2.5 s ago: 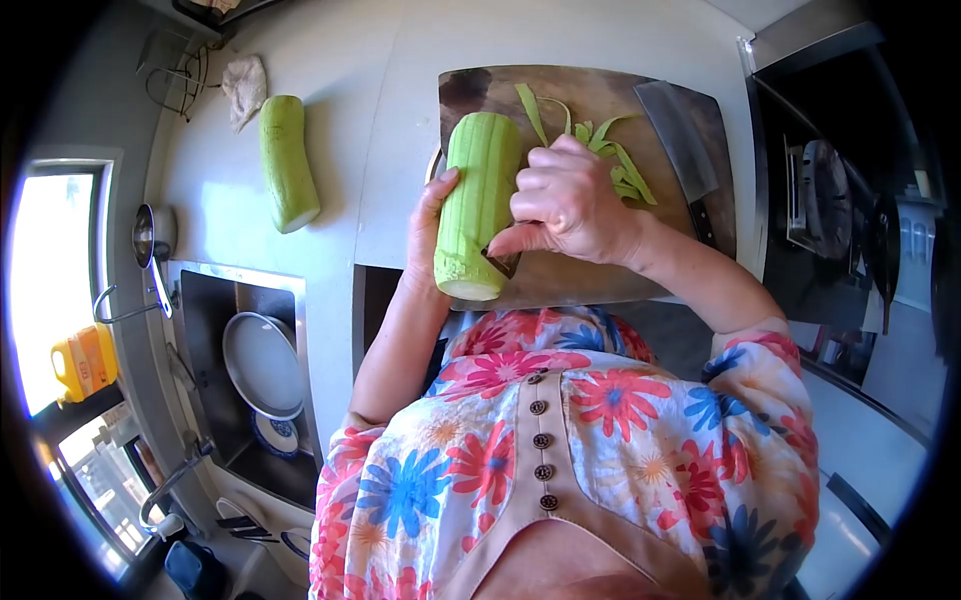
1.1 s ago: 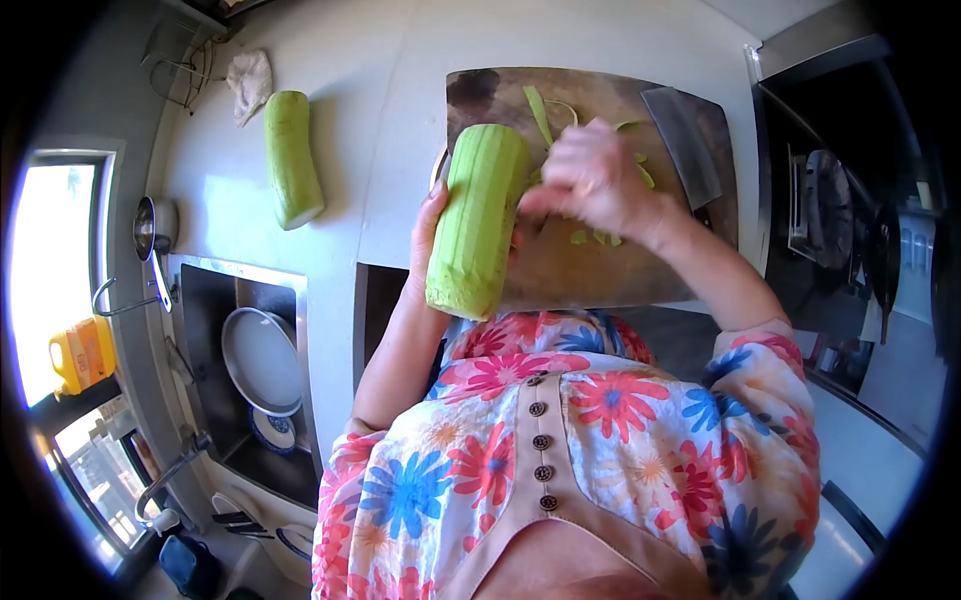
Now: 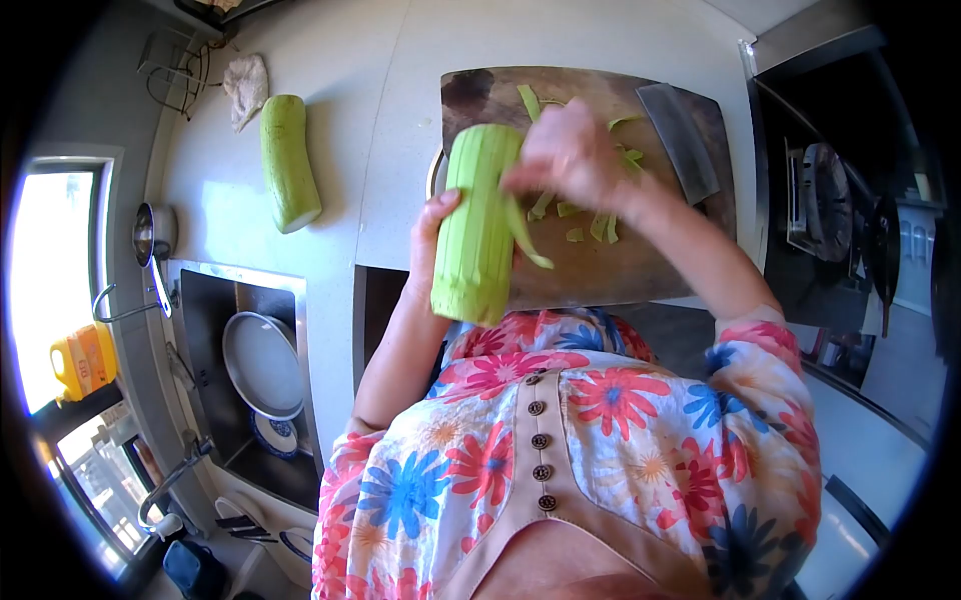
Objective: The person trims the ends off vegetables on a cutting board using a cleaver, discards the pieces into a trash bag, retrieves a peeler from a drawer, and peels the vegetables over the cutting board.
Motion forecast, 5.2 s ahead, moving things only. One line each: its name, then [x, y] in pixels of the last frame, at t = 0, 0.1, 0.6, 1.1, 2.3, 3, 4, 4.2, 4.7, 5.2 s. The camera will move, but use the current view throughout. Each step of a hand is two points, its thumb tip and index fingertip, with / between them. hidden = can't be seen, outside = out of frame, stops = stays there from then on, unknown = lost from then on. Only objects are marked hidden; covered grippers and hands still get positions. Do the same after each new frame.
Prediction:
peeled green gourd half: [478, 223] [486, 246] [464, 215] [485, 229] [487, 233] [475, 222] [493, 266] [493, 259] [484, 246] [431, 230]
small metal vegetable peeler: [514, 189] [518, 189] [540, 192] [536, 130] [520, 183] [537, 230] [556, 140] [539, 158] [527, 155] [526, 280]
left hand: [446, 195]/[501, 183] [444, 209]/[517, 201] [426, 177]/[493, 172] [450, 186]/[515, 185] [455, 177]/[520, 188] [426, 172]/[494, 174] [454, 215]/[522, 189] [468, 227]/[507, 178] [478, 233]/[477, 150] [381, 196]/[437, 165]
right hand: [508, 191]/[552, 172] [542, 112]/[581, 116] [527, 185]/[581, 173] [526, 129]/[573, 123] [515, 183]/[569, 163] [525, 222]/[576, 203] [547, 137]/[583, 140] [536, 157]/[571, 160] [530, 151]/[555, 157] [527, 273]/[532, 250]

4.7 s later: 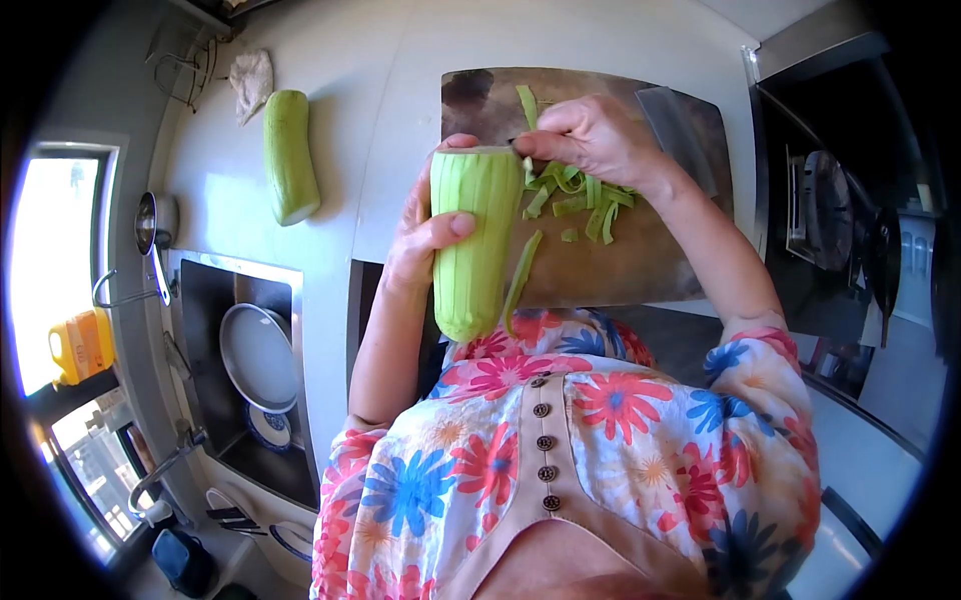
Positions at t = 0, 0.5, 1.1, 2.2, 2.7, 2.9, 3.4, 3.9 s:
peeled green gourd half: [475, 240] [424, 224] [412, 203] [467, 190] [467, 220] [473, 230] [467, 236] [472, 213]
small metal vegetable peeler: [521, 153] [519, 278] [554, 236] hidden [509, 201] [500, 219] [543, 148] [522, 153]
left hand: [467, 226]/[471, 147] [375, 189]/[433, 161] [377, 177]/[362, 147] [470, 269]/[411, 130] [473, 267]/[458, 171] [473, 274]/[468, 182] [471, 272]/[475, 181] [470, 246]/[464, 162]
right hand: [523, 148]/[549, 155] [520, 271]/[525, 249] [536, 222]/[538, 266] [503, 232]/[507, 266] [487, 190]/[546, 159] [488, 190]/[543, 156] [531, 141]/[559, 150] [518, 145]/[531, 154]

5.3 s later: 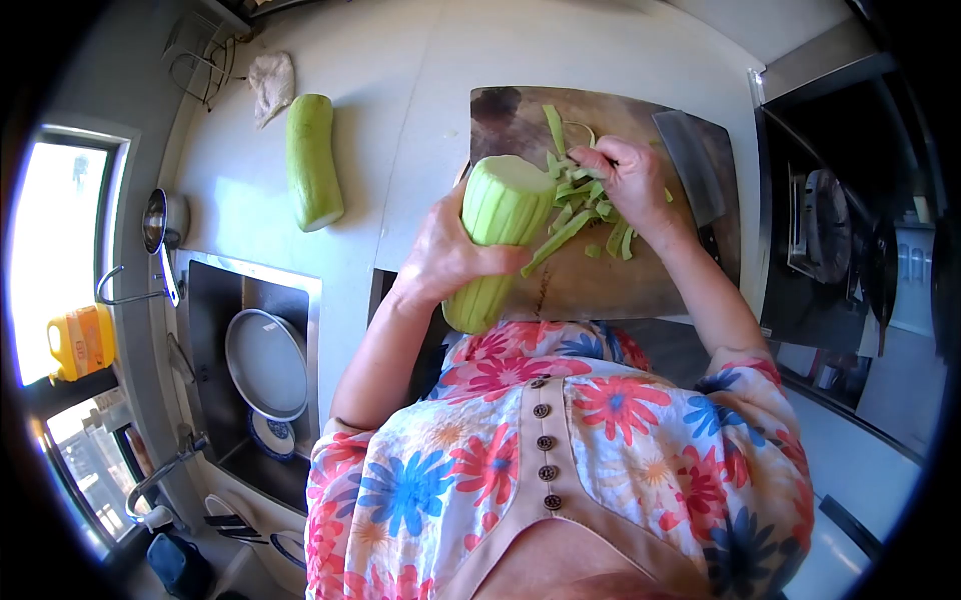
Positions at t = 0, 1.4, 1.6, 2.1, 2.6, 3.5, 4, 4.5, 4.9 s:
peeled green gourd half: [495, 237] [491, 247] [466, 234] [440, 161] [478, 232] [459, 275] [466, 282] [472, 282] [471, 272]
small metal vegetable peeler: [578, 163] [554, 148] [616, 129] [580, 236] [614, 211] [525, 198] [524, 214] [532, 204] [556, 174]
left hand: [527, 251]/[506, 189] [521, 237]/[509, 200] [486, 222]/[480, 187] [423, 143]/[433, 118] [320, 181]/[464, 176] [470, 238]/[504, 203] [491, 246]/[514, 201] [498, 258]/[513, 193] [491, 257]/[501, 180]
right hand: [565, 156]/[595, 169] [545, 141]/[592, 146] [589, 125]/[604, 148] [565, 202]/[549, 251] [578, 199]/[543, 196] [514, 184]/[563, 169] [514, 202]/[563, 185] [522, 195]/[564, 186] [550, 167]/[587, 173]

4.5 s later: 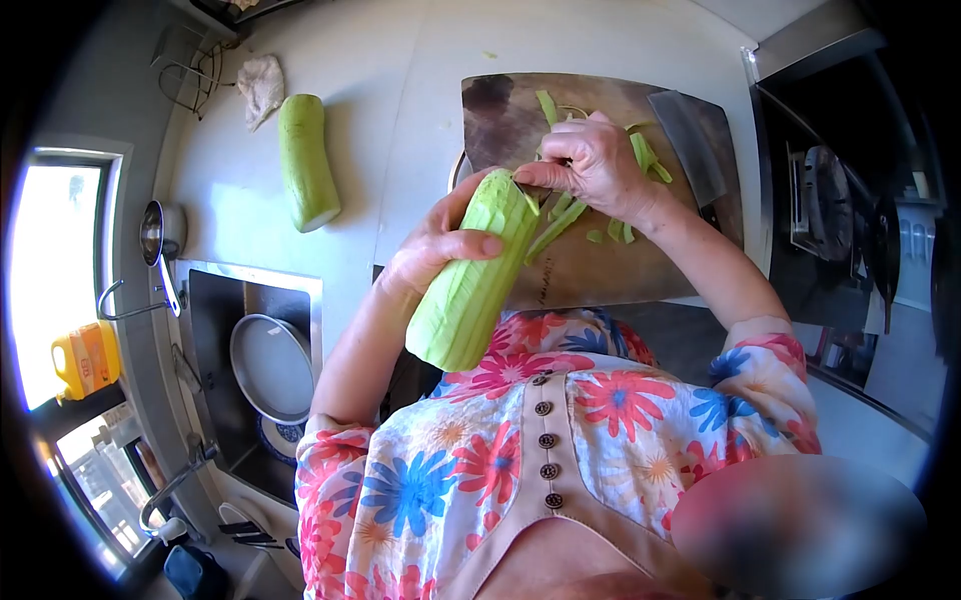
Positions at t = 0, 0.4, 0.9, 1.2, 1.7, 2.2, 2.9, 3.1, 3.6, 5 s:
peeled green gourd half: [473, 271] [471, 261] [480, 269] [475, 284] [476, 278] [474, 270] [494, 276] [490, 260] [496, 267] [490, 249]
small metal vegetable peeler: [530, 189] [553, 159] [521, 218] [572, 150] [571, 156] [574, 152] [582, 150] [545, 198] [562, 150] [558, 150]
left hand: [498, 245]/[510, 179] [491, 245]/[497, 167] [518, 243]/[517, 183] [517, 262]/[523, 189] [522, 271]/[527, 189] [513, 267]/[524, 187] [498, 226]/[531, 215] [485, 203]/[533, 215] [478, 203]/[546, 205] [453, 182]/[533, 182]
right hand: [519, 180]/[561, 169] [546, 151]/[584, 156] [511, 205]/[562, 179] [557, 145]/[598, 140] [558, 155]/[596, 149] [566, 145]/[601, 150] [560, 148]/[604, 152] [535, 181]/[581, 173] [549, 147]/[589, 147] [545, 145]/[585, 148]

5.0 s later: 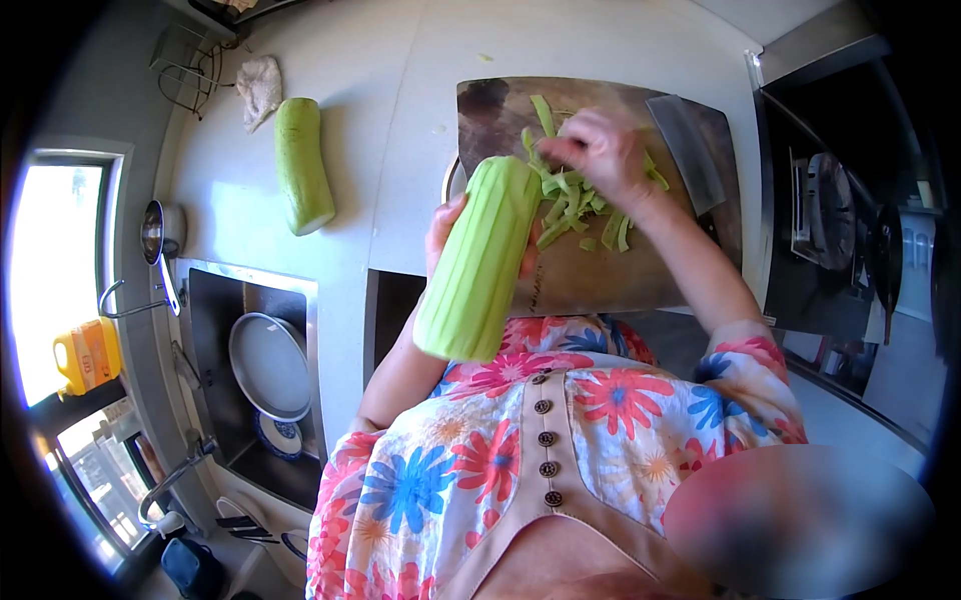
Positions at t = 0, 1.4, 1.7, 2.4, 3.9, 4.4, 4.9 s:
small metal vegetable peeler: [550, 159] [531, 186] [526, 191] [563, 146] [549, 169] [528, 189] [577, 136]
left hand: [441, 192]/[522, 192] [480, 212]/[512, 221] [486, 212]/[514, 219] [460, 189]/[520, 211] [436, 178]/[516, 188] [473, 186]/[530, 200] [471, 208]/[534, 216]
right hand: [535, 154]/[577, 156] [524, 169]/[570, 165] [518, 172]/[565, 162] [541, 142]/[580, 148] [535, 158]/[574, 161] [515, 178]/[561, 169] [555, 139]/[599, 145]

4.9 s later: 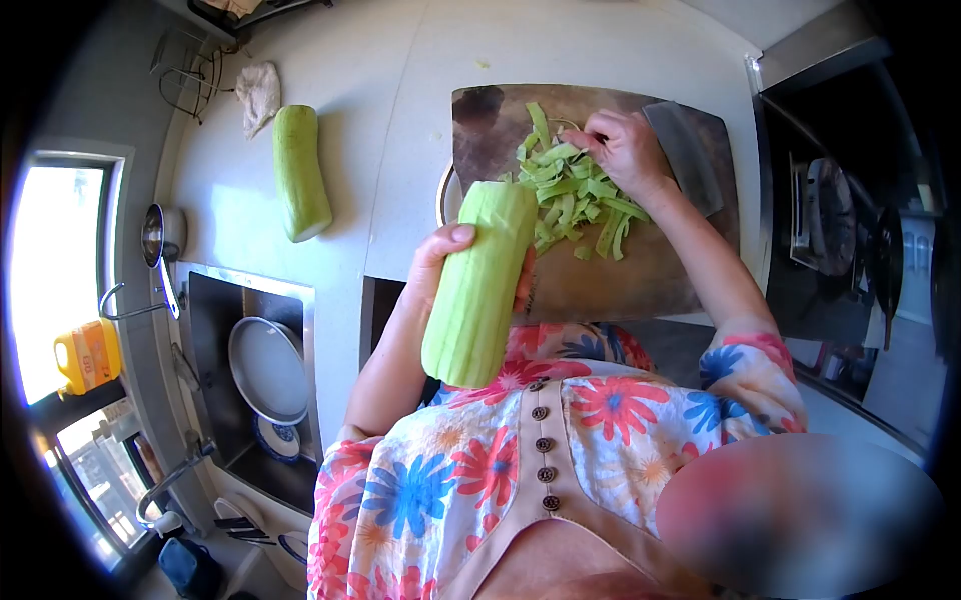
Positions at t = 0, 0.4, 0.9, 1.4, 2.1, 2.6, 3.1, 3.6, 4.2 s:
peeled green gourd half: [479, 283] [511, 277] [529, 272] [512, 297] [465, 280] [454, 275] [465, 262] [398, 213] [374, 183]
small metal vegetable peeler: [571, 145] [559, 171] [597, 203] [556, 252] [514, 222] [520, 202] [521, 227] [593, 160] [649, 192]
left hand: [461, 220]/[526, 227] [480, 218]/[554, 224] [504, 207]/[543, 213] [502, 244]/[554, 247] [443, 218]/[518, 233] [428, 209]/[511, 211] [439, 196]/[525, 195] [404, 171]/[406, 155] [375, 149]/[342, 114]
right hand: [548, 149]/[593, 154] [551, 167]/[590, 164] [586, 194]/[615, 192] [546, 235]/[593, 222] [510, 201]/[553, 197] [509, 187]/[551, 180] [515, 198]/[562, 192] [589, 154]/[617, 168] [643, 178]/[652, 192]

